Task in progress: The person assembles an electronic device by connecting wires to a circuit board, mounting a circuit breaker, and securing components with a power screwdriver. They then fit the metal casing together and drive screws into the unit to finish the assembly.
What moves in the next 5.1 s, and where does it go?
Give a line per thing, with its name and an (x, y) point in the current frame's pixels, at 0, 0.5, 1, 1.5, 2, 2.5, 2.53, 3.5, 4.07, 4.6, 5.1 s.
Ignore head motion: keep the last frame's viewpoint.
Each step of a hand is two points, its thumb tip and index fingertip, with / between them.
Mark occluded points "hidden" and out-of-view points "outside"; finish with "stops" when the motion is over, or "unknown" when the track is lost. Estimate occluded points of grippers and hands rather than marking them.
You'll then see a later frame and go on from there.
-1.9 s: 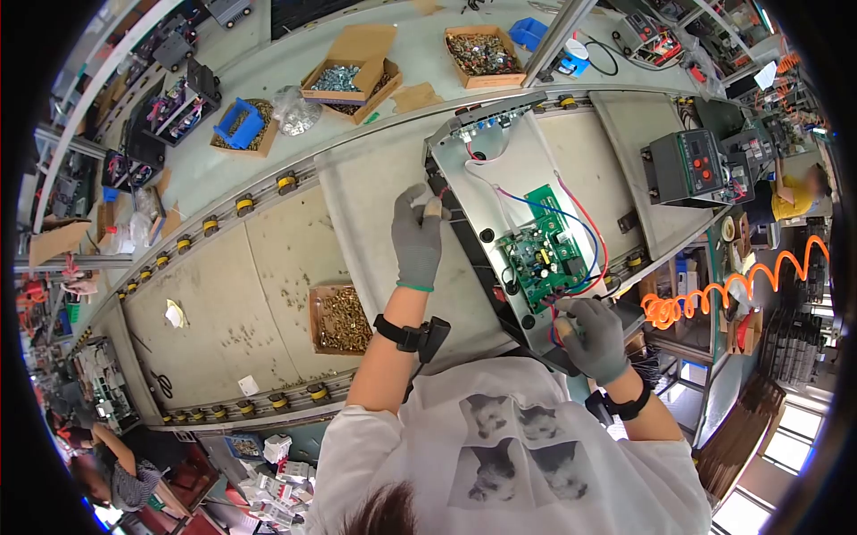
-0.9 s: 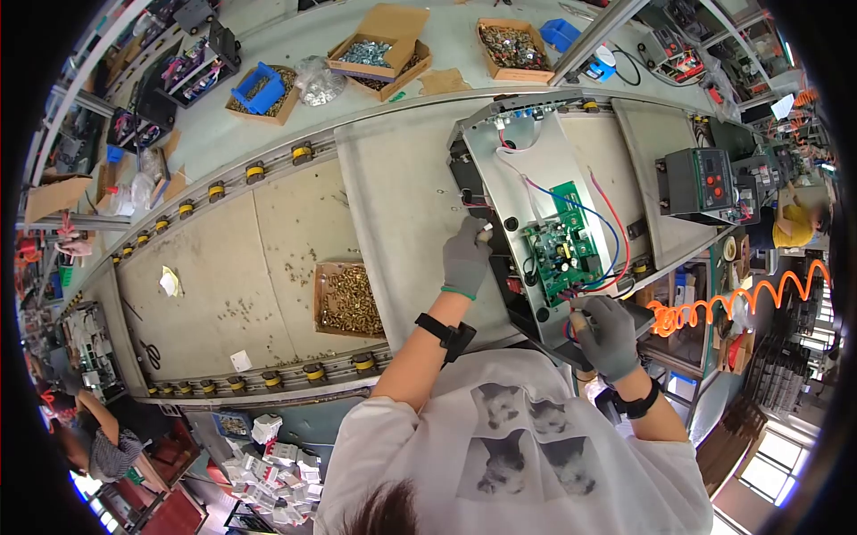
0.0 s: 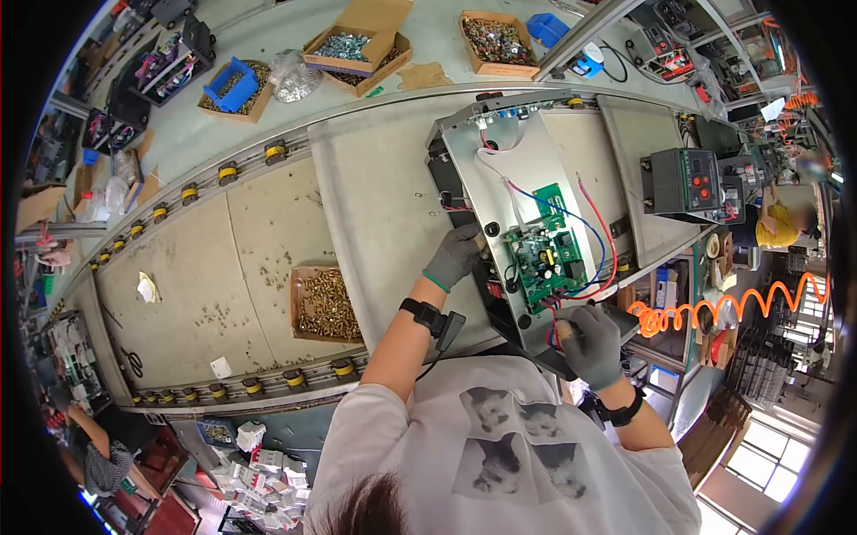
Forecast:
thin wire with white connector: (483, 236) (484, 232) (486, 228) (488, 227) (508, 230) (513, 234) (512, 233) (525, 233) (527, 234) (524, 235) (523, 240)
left hand: (486, 235)/(496, 231) (495, 236)/(496, 229) (485, 239)/(490, 229) (504, 234)/(492, 221) (551, 252)/(563, 239) (517, 282)/(508, 267) (516, 280)/(507, 265) (510, 258)/(504, 242) (506, 258)/(501, 242) (509, 260)/(503, 241) (522, 262)/(516, 230)
right hand: (564, 324)/(565, 316) (565, 325)/(567, 319) (564, 323)/(567, 318) (567, 325)/(570, 318) (568, 326)/(570, 317) (552, 261)/(532, 243) (547, 262)/(527, 246) (541, 246)/(539, 240) (527, 243)/(544, 240) (521, 243)/(533, 246) (540, 255)/(531, 245)

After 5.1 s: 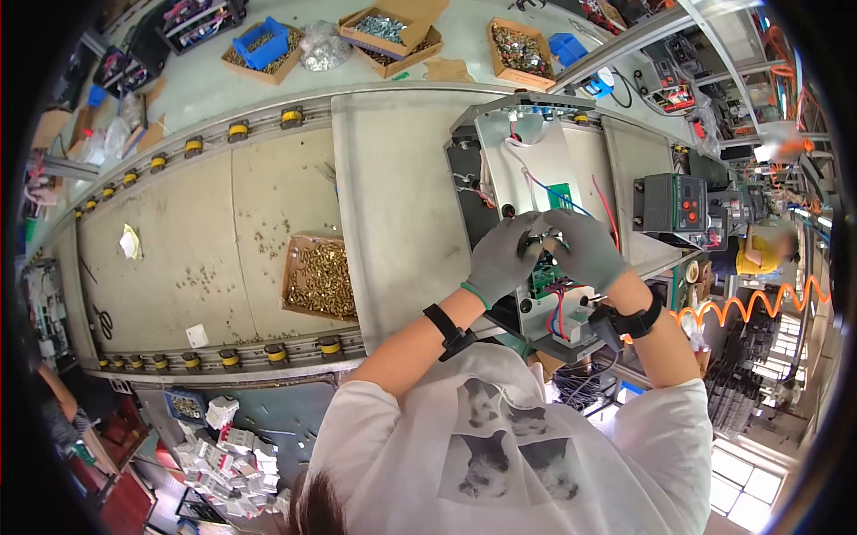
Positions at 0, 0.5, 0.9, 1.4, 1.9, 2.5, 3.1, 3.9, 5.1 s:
red and blue wire pair: (604, 217) (603, 243) (566, 298) (568, 336) (598, 294) (582, 290) (570, 295) (547, 310) (556, 303)
thin wire with white connector: (533, 230) (522, 217) stops
left hand: (535, 246)/(533, 216) (533, 263)/(526, 227) (575, 308)/(573, 286) (561, 341)/(552, 332) (529, 317)/(525, 304) (526, 317)/(521, 307) (522, 310)/(523, 300) (508, 305)/(518, 300) (471, 293)/(477, 280)
right hand: (555, 240)/(548, 229) (607, 233)/(589, 239) (583, 316)/(580, 308) (586, 348)/(581, 337) (622, 318)/(616, 316) (590, 316)/(588, 316) (572, 323)/(572, 321) (565, 324)/(567, 325) (598, 322)/(597, 310)

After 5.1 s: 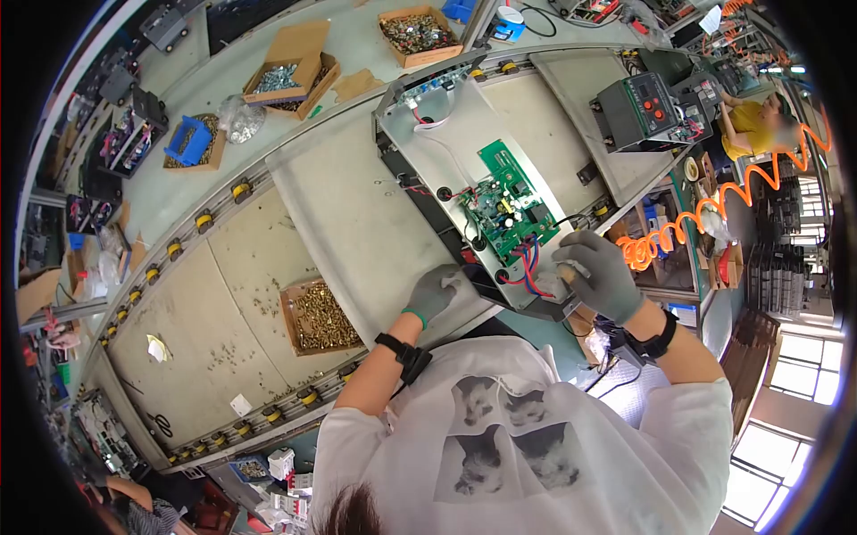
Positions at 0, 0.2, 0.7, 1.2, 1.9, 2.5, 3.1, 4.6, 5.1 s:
open metal device chassis with circuit boards: (479, 191) (479, 191) (485, 194) (491, 173) (478, 186) (432, 215) (475, 197) (469, 207) (469, 207)
left hand: (454, 282)/(457, 266) (393, 266)/(386, 248) (378, 131)/(370, 106) (373, 210)/(349, 194) (361, 222)/(356, 214) (328, 265)/(312, 258) (386, 244)/(375, 243) (322, 307)/(339, 314) (491, 258)/(489, 253)
right hand: (570, 271)/(562, 259) (625, 273)/(627, 255) (553, 310)/(606, 264) (576, 259)/(599, 204) (588, 210)/(589, 185) (517, 142)/(510, 128) (574, 172)/(578, 157) (575, 286)/(579, 282) (575, 268)/(583, 263)

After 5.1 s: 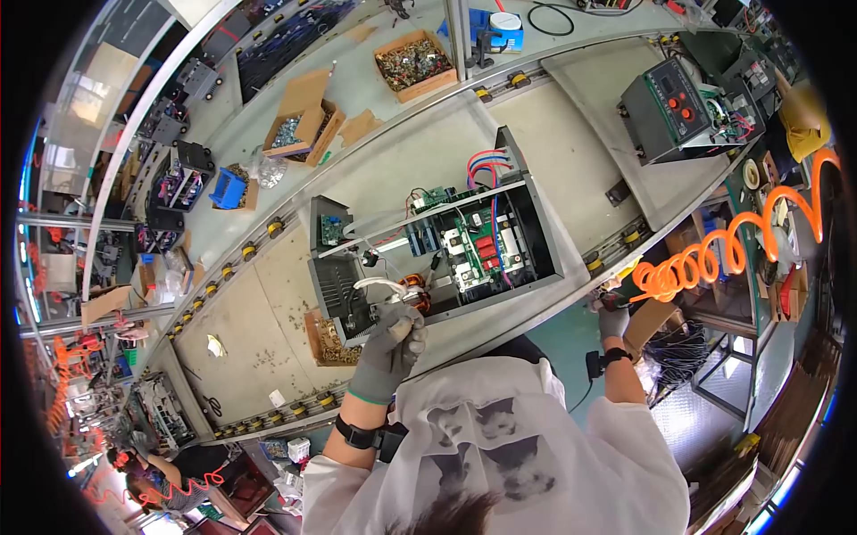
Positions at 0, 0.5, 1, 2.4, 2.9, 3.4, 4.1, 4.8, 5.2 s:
red pneumatic screwdriver: (616, 297) (679, 348) (589, 341) (599, 349) (598, 346) (594, 346) (588, 339) stops
left hand: (405, 321)/(413, 313) (487, 312)/(499, 324) (494, 328)/(511, 336) (491, 326)/(498, 349) (492, 328)/(494, 351) (486, 326)/(487, 347) (479, 331)/(483, 340) (480, 330)/(484, 352) (479, 330)/(481, 351)
right hand: (597, 303)/(609, 297) (720, 341)/(717, 308) (617, 332)/(618, 312) (608, 343)/(608, 322) (604, 340)/(607, 319) (597, 336)/(602, 317) (590, 327)/(598, 307) stops

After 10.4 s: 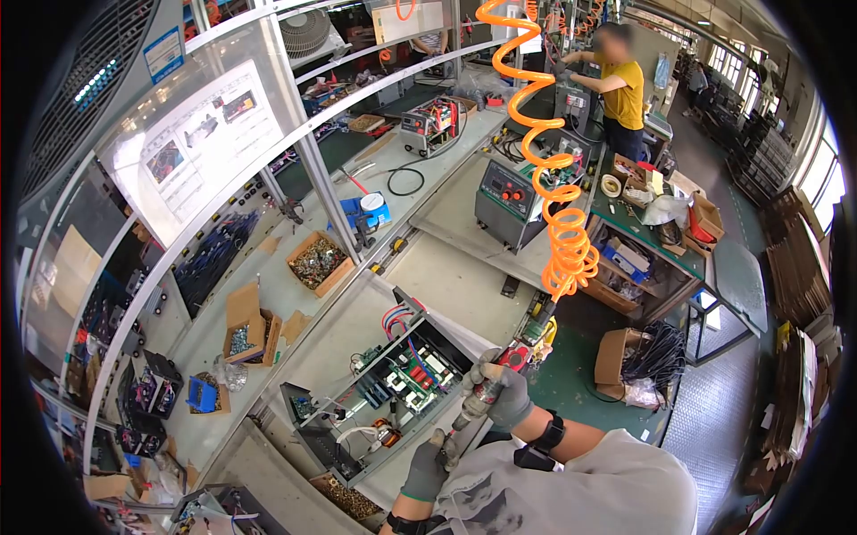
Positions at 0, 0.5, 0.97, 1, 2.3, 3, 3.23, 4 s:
red pneumatic screwdriver: (495, 381) (495, 381) (495, 382) (495, 382) (521, 410) (555, 321) (544, 308) (537, 301)
left hand: (433, 429)/(448, 452) (435, 431)/(448, 450) (434, 430)/(449, 451) (434, 430)/(449, 451) (459, 447)/(471, 467) (497, 397)/(515, 410) (495, 398)/(514, 411) (420, 413)/(404, 417)
right hand: (487, 370)/(485, 362) (485, 370)/(484, 363) (485, 372)/(484, 363) (485, 372)/(484, 363) (510, 402)/(513, 388) (549, 325)/(541, 321) (542, 314)/(534, 313) (536, 286)/(529, 285)

